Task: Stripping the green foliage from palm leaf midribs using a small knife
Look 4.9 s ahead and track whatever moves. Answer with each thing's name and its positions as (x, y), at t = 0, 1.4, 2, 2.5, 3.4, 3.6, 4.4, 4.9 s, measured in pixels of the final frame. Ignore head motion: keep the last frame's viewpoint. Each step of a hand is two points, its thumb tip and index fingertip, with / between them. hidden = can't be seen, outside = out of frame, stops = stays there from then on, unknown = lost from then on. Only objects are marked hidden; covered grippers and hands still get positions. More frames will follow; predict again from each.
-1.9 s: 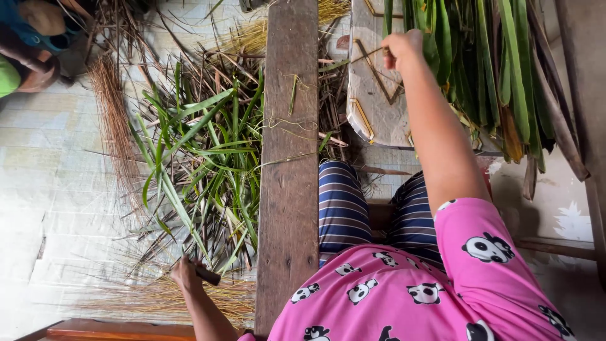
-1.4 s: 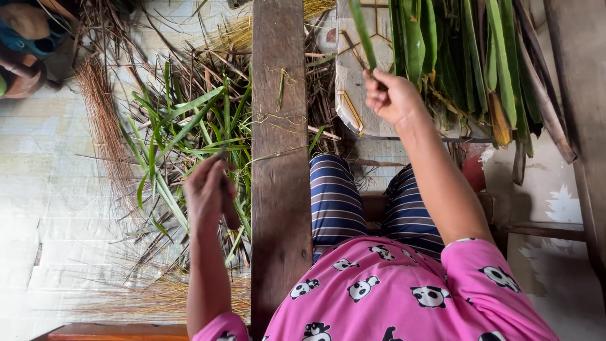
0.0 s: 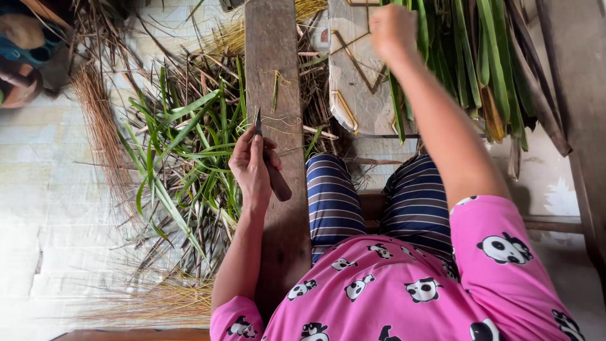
small wooden-handled knife: (269, 163) (283, 171) (294, 177) (276, 173) (188, 137) (161, 133) (267, 166) (286, 173)
green palm leaf with thin midrib: (393, 76) (390, 51) (203, 79) (182, 90) (233, 123) (238, 127) (301, 67) (252, 88)
left hand: (258, 138)/(259, 127) (280, 144)/(285, 135) (302, 149)/(307, 133) (278, 139)/(280, 133) (179, 112)/(181, 109) (148, 110)/(149, 105) (274, 129)/(281, 115) (296, 141)/(300, 131)
right hand: (385, 21)/(376, 39) (408, 135)/(396, 131) (315, 142)/(320, 146) (295, 142)/(293, 143) (359, 167)/(352, 165) (377, 167)/(372, 164) (345, 133)/(343, 142) (311, 142)/(307, 142)

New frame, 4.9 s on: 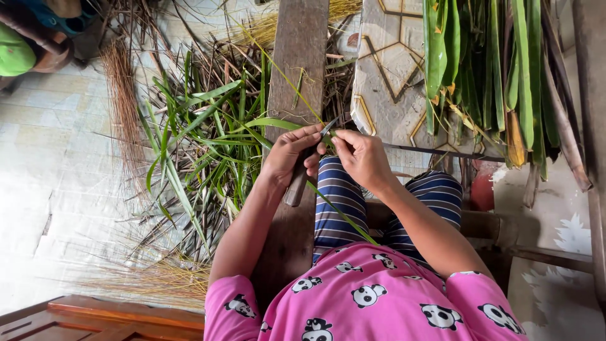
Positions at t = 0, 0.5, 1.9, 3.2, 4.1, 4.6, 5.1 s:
small wooden-handled knife: (305, 166) (269, 147) (162, 110) (276, 142) (216, 115) (183, 129) (309, 175)
green palm leaf with thin midrib: (284, 78) (284, 107) (439, 138) (287, 104) (333, 120) (585, 162) (355, 146)
left hand: (319, 135)/(324, 126) (275, 110)/(280, 101) (159, 87)/(158, 73) (280, 104)/(283, 96) (213, 82)/(213, 71) (182, 123)/(186, 106) (319, 154)/(326, 130)
right hand: (334, 138)/(330, 138) (353, 167)/(345, 167) (494, 184)/(481, 186) (357, 147)/(354, 137) (464, 164)/(462, 162) (575, 166)/(572, 170) (335, 143)/(340, 137)

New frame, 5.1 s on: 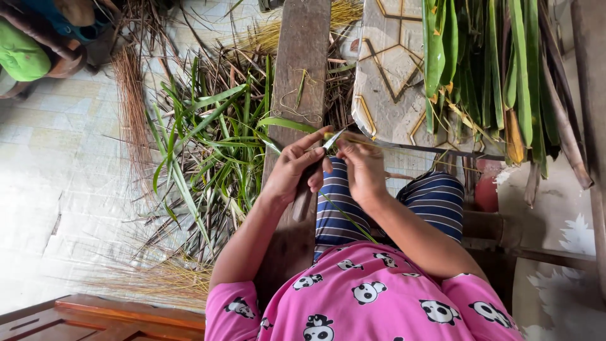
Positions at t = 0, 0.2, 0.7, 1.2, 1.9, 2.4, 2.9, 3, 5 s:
small wooden-handled knife: (312, 171) (310, 171) (293, 168) (283, 163) (281, 161) (271, 160) (291, 174) (287, 171) hidden
green palm leaf with thin midrib: (358, 143) (356, 150) (342, 142) (330, 134) (370, 173) (370, 179) (362, 166) (362, 165) hidden
left hand: (323, 151)/(330, 128) (319, 150)/(326, 135) (298, 139)/(305, 130) (281, 137)/(286, 123) (280, 133)/(283, 123) (265, 129)/(265, 119) (303, 149)/(307, 136) (294, 144)/(298, 133) unknown
right hand: (339, 140)/(343, 135) (325, 147)/(324, 142) (347, 165)/(346, 147) (326, 135)/(324, 124) (321, 147)/(315, 148) (327, 154)/(322, 155) (322, 147)/(317, 150) (320, 151)/(316, 154) (390, 22)/(376, 14)

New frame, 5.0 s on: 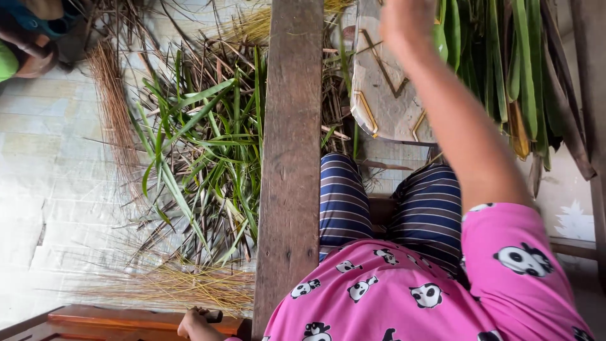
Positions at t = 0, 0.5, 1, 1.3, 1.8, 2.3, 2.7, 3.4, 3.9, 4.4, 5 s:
small wooden-handled knife: hidden hidden (215, 295) (214, 293) (207, 258) (257, 190) (307, 182) (301, 187) (291, 181) (226, 145) (187, 138)
green palm leaf with thin midrib: hidden hidden hidden hidden outside (452, 41) (283, 69) (278, 76) (246, 89) (241, 118) (338, 148)
right hand: (398, 9)/(384, 1) (439, 1)/outside (452, 14)/(447, 5) (445, 1)/outside (529, 13)/(530, 14) (467, 122)/(462, 122) (344, 131)/(345, 136) (326, 139)/(329, 140) (319, 159)/(324, 163) (362, 195)/(363, 195) (522, 202)/(523, 205)

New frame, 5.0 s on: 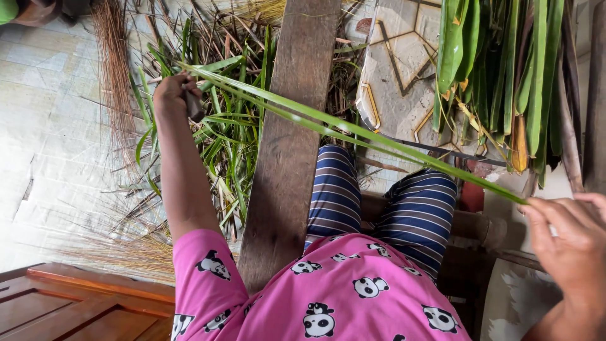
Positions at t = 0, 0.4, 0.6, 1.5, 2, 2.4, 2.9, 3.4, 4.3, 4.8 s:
small wooden-handled knife: (192, 100) (206, 112) (298, 159) (310, 164) (315, 160) (242, 88) (254, 138) (272, 154) (302, 162) (262, 127)
green palm leaf with thin midrib: (346, 128) (345, 74) (304, 56) (284, 67) (380, 119) (375, 98) (343, 57) (295, 62) (262, 62) (269, 70)
left hand: (184, 75)/(187, 74) (207, 73)/(209, 69) (316, 124)/(313, 135) (328, 144)/(325, 149) (325, 135)/(325, 147) (229, 52)/(239, 68) (276, 129)/(269, 131) (294, 142)/(290, 133) (319, 136)/(322, 128) (275, 91)/(278, 83)
right hand: (522, 203)/(522, 205) (430, 173)/(428, 169) (369, 151)/(367, 146) (326, 146)/(328, 145) (385, 114)/(384, 119) (391, 135)/(385, 137) (371, 147)/(365, 145) (350, 149)/(346, 149) (335, 141)/(335, 143) (353, 158)/(353, 158)

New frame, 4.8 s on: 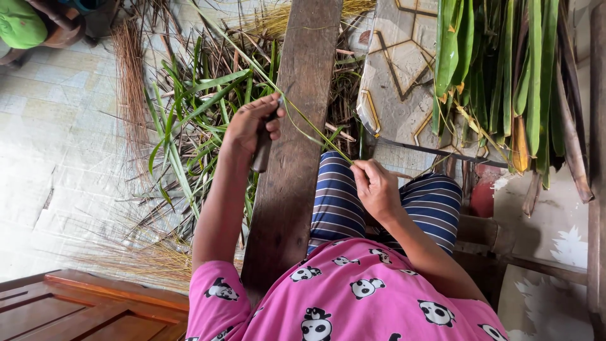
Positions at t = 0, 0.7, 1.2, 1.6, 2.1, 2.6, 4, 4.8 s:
small wooden-handled knife: (265, 137) (212, 89) (194, 82) (208, 96) (314, 178) (307, 174) (178, 61) (316, 172)
green palm leaf with thin midrib: (270, 83) (285, 95) (321, 120) (391, 114) (324, 59) (305, 68) (365, 123) (323, 63)
left hand: (277, 103)/(280, 95) (213, 56)/(217, 48) (191, 49)/(192, 42) (208, 62)/(210, 50) (336, 144)/(345, 132) (327, 142)/(333, 132) (171, 29)/(173, 13) (336, 141)/(344, 127)
right hand: (353, 166)/(353, 165) (412, 187)/(414, 182) (457, 200)/(459, 199) (430, 202)/(427, 208) (352, 147)/(348, 149) (345, 150)/(341, 156) (465, 216)/(459, 221) (364, 147)/(361, 149)

